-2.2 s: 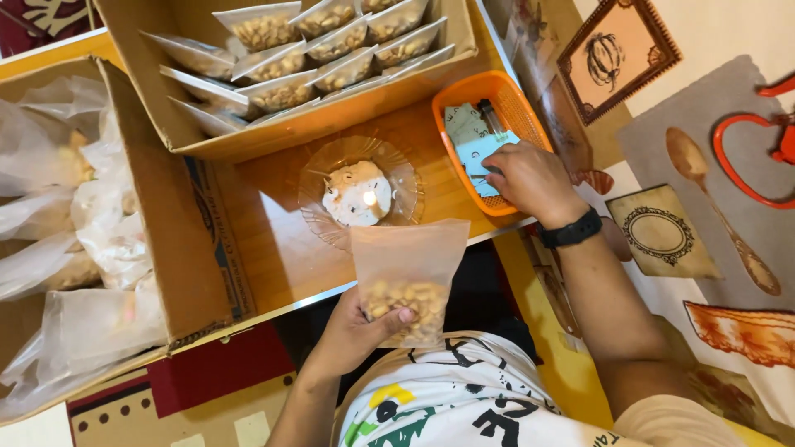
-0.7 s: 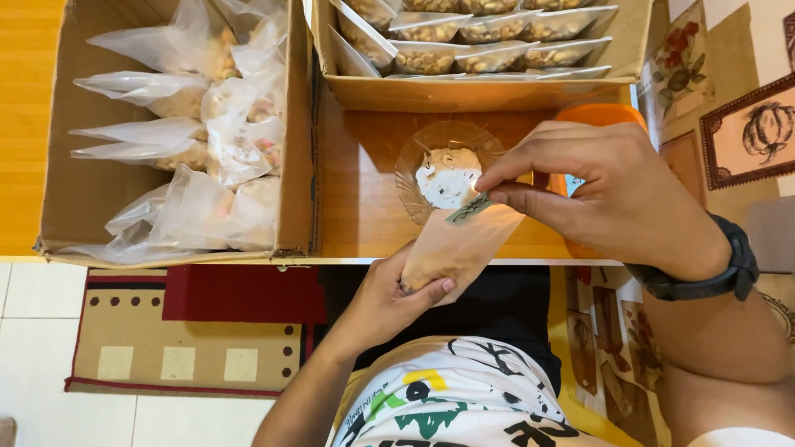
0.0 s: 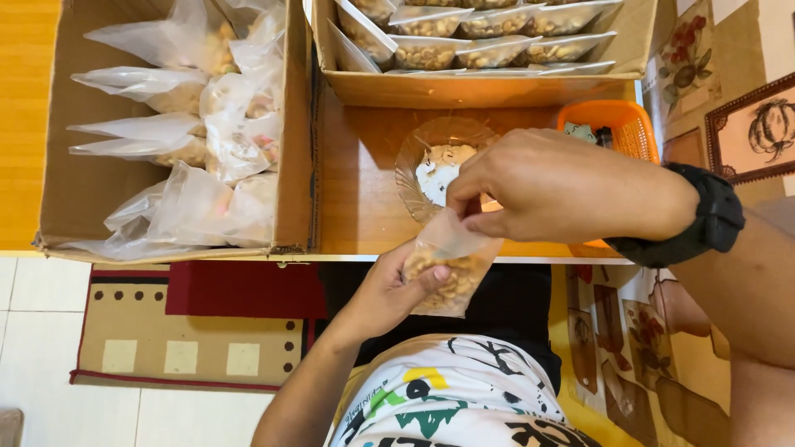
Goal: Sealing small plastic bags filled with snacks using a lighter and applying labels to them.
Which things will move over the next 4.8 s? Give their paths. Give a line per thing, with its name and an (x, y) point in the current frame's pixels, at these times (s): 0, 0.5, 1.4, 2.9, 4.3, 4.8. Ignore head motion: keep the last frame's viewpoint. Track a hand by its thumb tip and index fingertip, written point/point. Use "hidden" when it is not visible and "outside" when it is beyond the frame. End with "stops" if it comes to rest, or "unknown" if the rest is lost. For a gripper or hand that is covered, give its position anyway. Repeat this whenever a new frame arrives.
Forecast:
clear plastic bag of peanuts: (451, 264) (448, 254) (452, 267) (441, 252) (448, 278) (443, 289)
small light-blue printed paper label: (457, 240) (489, 183) (456, 245) (450, 255) (442, 315) (425, 330)
left hand: (447, 271)/(452, 264) (426, 266)/(438, 266) (434, 262)/(443, 280) (442, 275)/(452, 236) (451, 305)/(457, 276) (429, 303)/(446, 289)
right hand: (468, 222)/(478, 230) (508, 167)/(496, 155) (465, 217)/(480, 225) (455, 238)/(504, 233) (479, 248)/(464, 233) (505, 259)/(504, 260)

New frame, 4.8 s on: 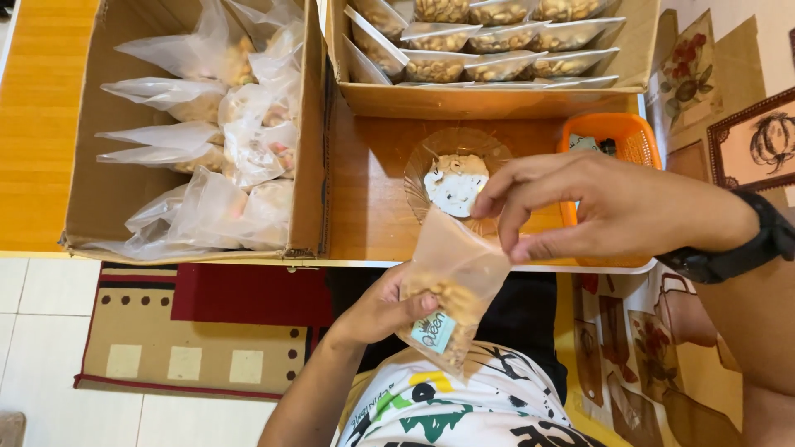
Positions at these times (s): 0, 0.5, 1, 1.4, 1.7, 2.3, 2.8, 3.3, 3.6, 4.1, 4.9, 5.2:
clear plastic bag of peanuts: (451, 289) (487, 291) (454, 258) (474, 268) (473, 269) (481, 293) (472, 269) (497, 268) (499, 259) (498, 265) (492, 283) (493, 280)
small light-blue printed paper label: (434, 329) (466, 326) (448, 304) (467, 313) (468, 309) (481, 321) (472, 310) (486, 294) hidden hidden (480, 308) hidden
left hand: (437, 302)/(453, 290) (474, 307)/(483, 298) (449, 273)/(454, 276) (475, 282)/(473, 281) (472, 287)/(465, 283) (485, 298)/(483, 302) (465, 291)/(472, 279) (476, 271)/(486, 253) (463, 254)/(463, 245) (456, 253)/(453, 242) (447, 262)/(449, 258) (440, 264)/(449, 263)
right hand: (513, 257)/(512, 259) (460, 245)/(461, 241) (472, 305)/(454, 262) (568, 227)/(530, 224) (539, 233)/(528, 231) (424, 235)/(493, 237) (566, 202)/(545, 168) (537, 251)/(529, 240) (539, 249)/(542, 236) (550, 244)/(553, 236) (552, 258)/(554, 254) (555, 259)/(554, 257)

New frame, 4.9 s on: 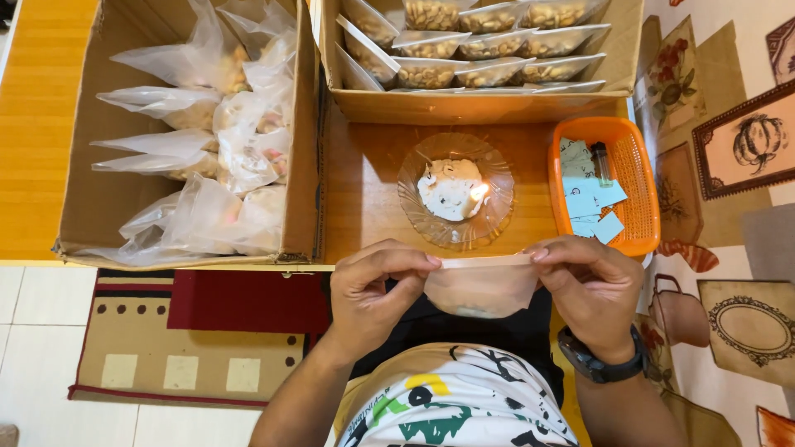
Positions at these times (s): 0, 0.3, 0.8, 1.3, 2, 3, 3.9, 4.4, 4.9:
clear plastic bag of peanuts: (481, 286) (482, 283) (478, 271) (477, 271) (455, 258) (479, 267) (477, 268) (467, 266) (480, 265)
left hand: (435, 265)/(437, 262) (429, 267)/(437, 266) (434, 254)/(427, 222) (433, 278)/(437, 275) (453, 266)/(450, 245) (434, 263)/(439, 253) (411, 259)/(432, 263) (427, 258)/(425, 230) (443, 264)/(447, 268)
right hand: (540, 260)/(542, 256) (543, 261)/(542, 259) (534, 259)/(542, 235) (529, 272)/(529, 266) (461, 269)/(463, 260) (529, 254)/(536, 244) (537, 256)/(530, 250) (520, 261)/(532, 234) (532, 256)/(531, 254)

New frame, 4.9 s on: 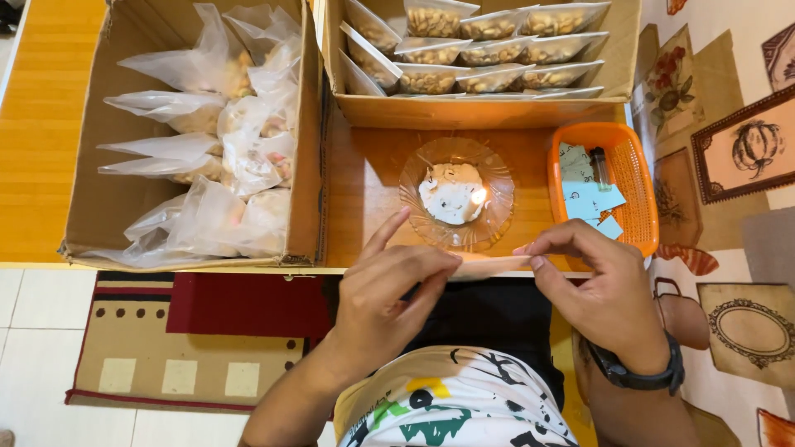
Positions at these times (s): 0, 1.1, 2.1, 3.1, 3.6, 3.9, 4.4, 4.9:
clear plastic bag of peanuts: (484, 266) (473, 273) (477, 264) (476, 258) (481, 265) (467, 274) (462, 268) (473, 263)
left hand: (449, 264)/(453, 268) (444, 274)/(448, 268) (426, 253)/(440, 256) (435, 252)/(429, 223) (446, 254)/(446, 259) (455, 264)/(462, 267) (443, 256)/(450, 258) (431, 253)/(437, 242)
right hand: (535, 257)/(534, 256) (509, 269)/(508, 257) (536, 249)/(541, 241) (524, 256)/(532, 222) (529, 267)/(532, 265) (471, 276)/(476, 264) (484, 269)/(487, 256) (520, 252)/(524, 240)

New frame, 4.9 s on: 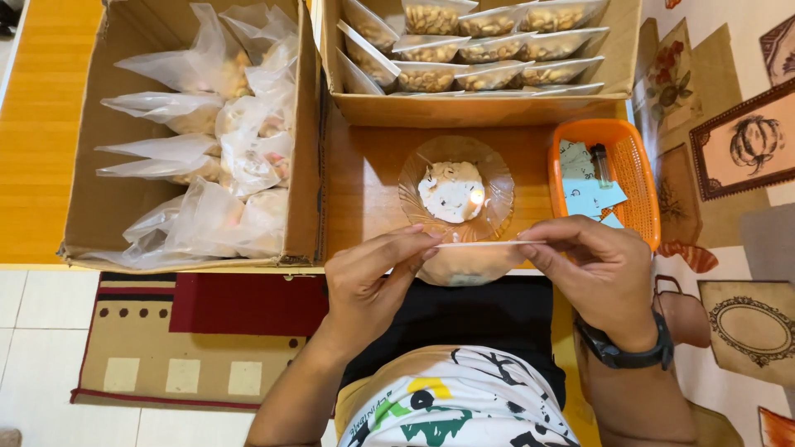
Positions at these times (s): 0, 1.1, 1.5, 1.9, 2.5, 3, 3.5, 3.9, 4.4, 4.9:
clear plastic bag of peanuts: (473, 262) (473, 256) (477, 258) (460, 278) (467, 263) (479, 261) (481, 272) (475, 264) (471, 251) (454, 265)
left hand: (431, 252)/(437, 242) (436, 250)/(430, 216) (446, 264)/(448, 266) (454, 273)/(455, 270) (439, 255)/(445, 250) (436, 256)/(445, 250) (431, 266)/(446, 275) (434, 271)/(441, 258) (434, 250)/(435, 251) (450, 265)/(449, 264)
right hand: (521, 251)/(525, 239) (520, 253)/(522, 232) (523, 267)/(516, 257) (462, 278)/(462, 264) (501, 262)/(496, 242) (529, 250)/(527, 239) (543, 264)/(536, 262) (525, 269)/(520, 251) (517, 247)/(517, 244) (458, 266)/(454, 254)

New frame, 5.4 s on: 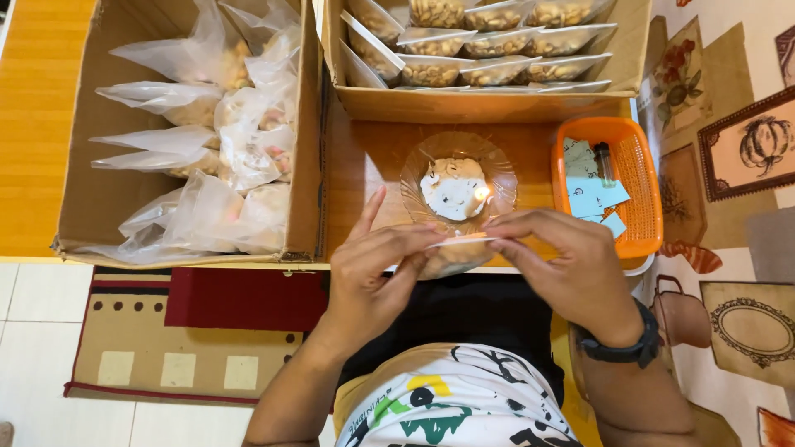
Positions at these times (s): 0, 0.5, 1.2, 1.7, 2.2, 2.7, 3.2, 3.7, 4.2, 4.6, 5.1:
clear plastic bag of peanuts: (456, 255) (469, 251) (474, 259) (468, 251) (480, 260) (458, 262) (461, 268) (468, 265) (475, 259) (496, 240) (494, 224)
small light-blue printed paper label: hidden (466, 267) (473, 275) (469, 266) (473, 275) (469, 279) (466, 282) (472, 279) (483, 271) (506, 249) (504, 231)
left hand: (425, 244)/(443, 242) (437, 245)/(442, 236) (426, 250)/(443, 258) (435, 239)/(440, 227) (452, 250)/(460, 252) (458, 263)/(468, 246) (438, 257)/(449, 253) (433, 244)/(447, 235) (444, 236)/(457, 228) (456, 229)/(461, 230) (449, 218)/(450, 228)
right hand: (489, 252)/(488, 234) (535, 233)/(539, 221) (529, 244)/(527, 243) (526, 238)/(525, 218) (516, 251)/(510, 234) (469, 255)/(463, 259) (510, 244)/(506, 244) (535, 222)/(527, 219) (521, 227)/(513, 227) (524, 200)/(520, 201) (513, 180)/(509, 184)

